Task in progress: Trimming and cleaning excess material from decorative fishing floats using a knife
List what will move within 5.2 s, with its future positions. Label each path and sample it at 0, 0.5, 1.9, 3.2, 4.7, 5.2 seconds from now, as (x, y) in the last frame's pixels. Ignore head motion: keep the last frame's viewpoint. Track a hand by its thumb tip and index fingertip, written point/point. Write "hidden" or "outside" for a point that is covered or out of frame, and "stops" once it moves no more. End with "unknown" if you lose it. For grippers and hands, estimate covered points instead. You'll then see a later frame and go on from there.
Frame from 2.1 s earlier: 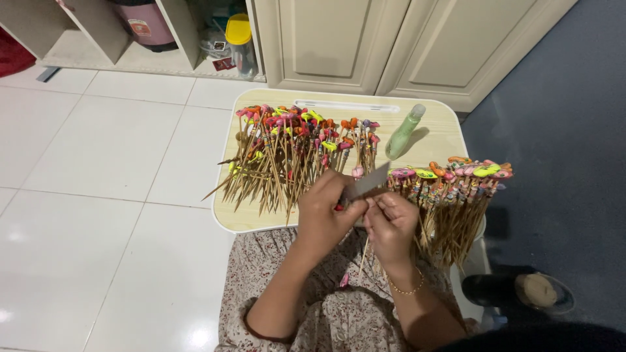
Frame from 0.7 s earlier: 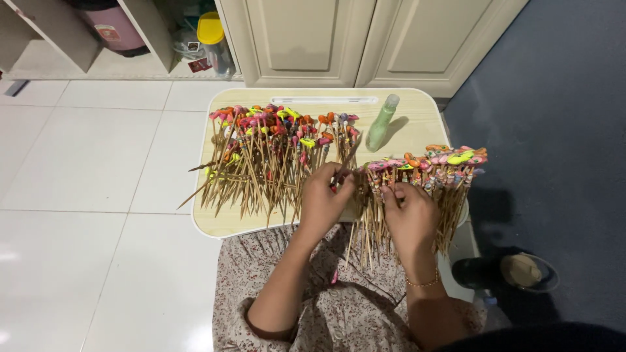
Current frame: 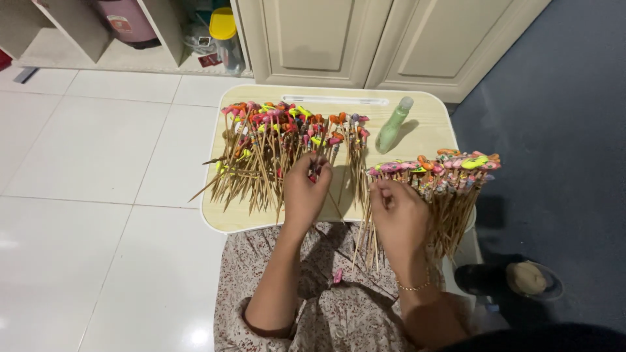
red-handled knife: (315, 168) (291, 168) (329, 207) (329, 213) (330, 212) (335, 216)
coral-red float on a stick: (335, 140) (312, 157) (349, 178) (338, 198) (349, 205) (339, 207)
left hand: (328, 167)/(325, 165) (306, 162)/(303, 159) (328, 206)/(335, 175) (339, 217)/(329, 188) (343, 218)/(354, 190) (348, 219)/(350, 193)
right hand: (370, 189)/(377, 188) (326, 163)/(331, 164) (364, 204)/(351, 211) (348, 221)/(338, 223) (375, 211)/(366, 233) (355, 226)/(346, 232)

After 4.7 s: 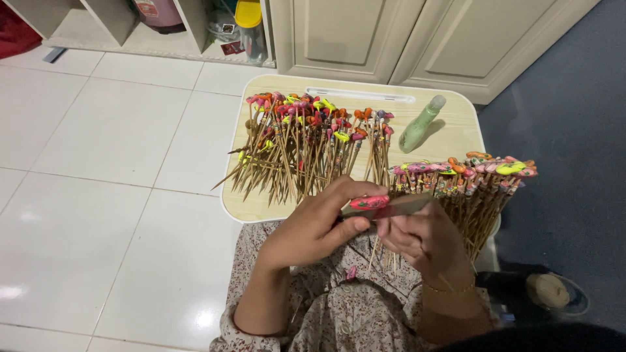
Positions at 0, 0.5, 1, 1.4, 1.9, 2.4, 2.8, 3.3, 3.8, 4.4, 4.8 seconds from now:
red-handled knife: (354, 211) (357, 215) (345, 217) (346, 216) (351, 208) (338, 191) (327, 186) (327, 183) (338, 188) (329, 179) (336, 186)
coral-red float on a stick: (370, 203) (360, 205) (373, 197) (365, 195) (381, 182) (372, 171) (363, 164) (370, 163) (367, 163) (368, 167) (367, 172)
left hand: (367, 217)/(380, 189) (371, 219)/(374, 192) (356, 217)/(369, 178) (361, 221)/(367, 167) (352, 211)/(362, 166) (373, 190)/(366, 188) (358, 179)/(355, 180) (356, 180)/(357, 180) (361, 181)/(360, 176) (359, 182)/(358, 177) (362, 189)/(360, 183)
right hand: (398, 212)/(387, 234) (377, 226)/(366, 232) (388, 217)/(375, 231) (371, 228)/(363, 230) (387, 213)/(374, 212) (373, 199)/(361, 195) (372, 202)/(358, 182) (378, 198)/(361, 183) (374, 202)/(366, 184) (375, 202)/(365, 186) (372, 204)/(361, 190)

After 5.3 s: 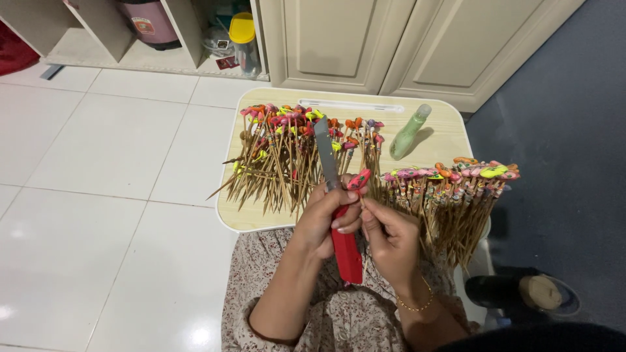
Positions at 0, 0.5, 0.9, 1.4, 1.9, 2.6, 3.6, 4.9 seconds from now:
red-handled knife: (335, 194) (337, 194) (316, 188) (331, 191) (329, 187) (396, 182) (315, 165) (349, 185)
coral-red float on a stick: (359, 181) (364, 181) (347, 179) (346, 174) (355, 152) (463, 167) (472, 170) (472, 170)
neon yellow float on a stick: (336, 147) (336, 147) (336, 147) (336, 147) (336, 147) (336, 147) (336, 147) (371, 158)
left hand: (356, 196)/(354, 190) (361, 198)/(357, 191) (340, 188)/(340, 188) (351, 189)/(348, 188) (350, 181)/(351, 179) (420, 183)/(423, 177) (335, 151)/(334, 152) (351, 181)/(353, 154)
right hand: (364, 212)/(356, 199) (366, 210)/(359, 197) (360, 200)/(360, 200) (364, 194)/(366, 218) (365, 178)/(364, 169) (450, 209)/(455, 206) (373, 171)/(373, 168) (385, 179)/(361, 187)

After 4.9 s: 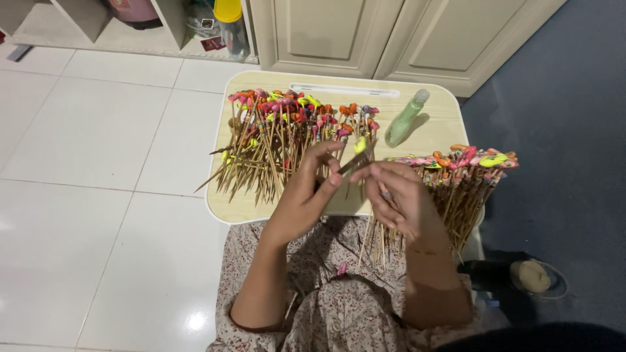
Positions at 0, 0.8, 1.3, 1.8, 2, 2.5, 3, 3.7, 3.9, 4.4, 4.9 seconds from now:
red-handled knife: (337, 174) (349, 194) (355, 200) (347, 200) (354, 203) (356, 178) (341, 188) (346, 195) (362, 200) (347, 194) (343, 200)
neon yellow float on a stick: (360, 146) (365, 169) (360, 182) (369, 178) (381, 178) (352, 172) (358, 169) (360, 179) (352, 193) (374, 167) (373, 173)
left hand: (339, 171)/(341, 142) (347, 192)/(354, 164) (356, 204)/(350, 179) (354, 201)/(359, 173) (359, 202)/(368, 172) (352, 183)/(345, 161) (338, 191)/(352, 158) (349, 198)/(365, 164) (364, 203)/(360, 180) (344, 197)/(364, 165) (340, 203)/(360, 166)
right hand: (375, 167)/(351, 176) (382, 192)/(359, 203) (376, 209)/(365, 227) (383, 204)/(366, 218) (395, 201)/(374, 216) (362, 198)/(356, 213) (373, 188)/(359, 190) (384, 191)/(374, 212) (359, 207)/(359, 227) (390, 192)/(372, 204) (398, 201)/(372, 211)

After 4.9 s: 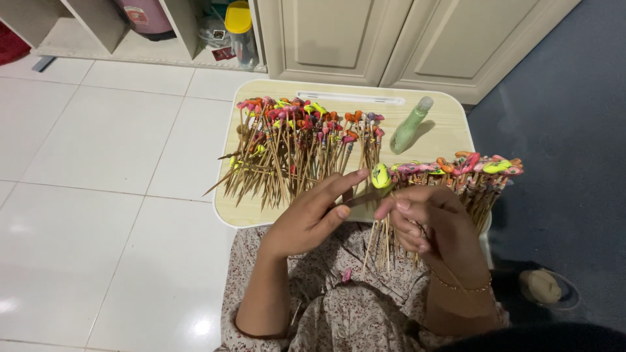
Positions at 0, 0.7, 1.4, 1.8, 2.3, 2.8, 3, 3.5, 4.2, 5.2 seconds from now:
red-handled knife: (350, 202) (343, 192) (352, 198) (358, 200) (331, 185) (327, 179) (341, 178) (342, 175) (350, 164) (328, 161)
neon yellow float on a stick: (380, 177) (374, 167) (376, 156) (383, 162) (371, 162) (355, 162) (362, 158) (404, 136) (396, 160) (377, 166)
left hand: (348, 205)/(368, 170) (344, 197)/(351, 157) (369, 180)/(368, 168) (374, 181)/(375, 174) (364, 177)/(365, 171) (350, 177)/(350, 175) (360, 176)/(358, 180) (365, 168)/(366, 165) (369, 153)/(368, 156) (344, 154)/(344, 155)
right hand: (405, 205)/(379, 214) (386, 192)/(371, 195) (377, 190)/(366, 182) (381, 195)/(370, 194) (372, 186)/(358, 182) (366, 182)/(367, 203) (371, 179)/(370, 205) (404, 173)/(401, 168) (391, 195)/(392, 192) (361, 198)/(374, 200)

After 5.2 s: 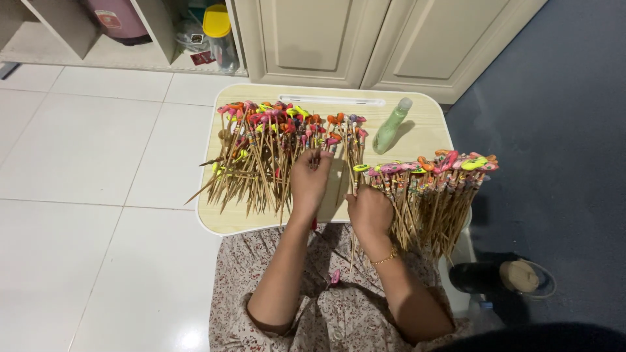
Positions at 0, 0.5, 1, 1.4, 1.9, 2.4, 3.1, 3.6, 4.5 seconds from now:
red-handled knife: (314, 164) (297, 161) (289, 164) (286, 165) (280, 166) (321, 185) (344, 206) stops
light pink float on a stick: hidden hidden hidden (311, 136) (314, 130) (339, 157) (358, 180) (352, 184) (352, 190)
left hand: (329, 157)/(329, 158) (310, 146)/(311, 149) (301, 154)/(300, 146) (299, 157)/(292, 148) (297, 154)/(292, 149) (317, 186)/(318, 157) (342, 208)/(347, 179) (339, 207)/(343, 184) (339, 212)/(342, 188)
right hand: (348, 200)/(360, 202) (336, 160)/(342, 165) (315, 157)/(320, 161) (313, 158)/(315, 159) (323, 150)/(318, 149) (360, 175)/(345, 176) (373, 195)/(364, 208) (369, 204)/(352, 200) (369, 212)/(353, 207)

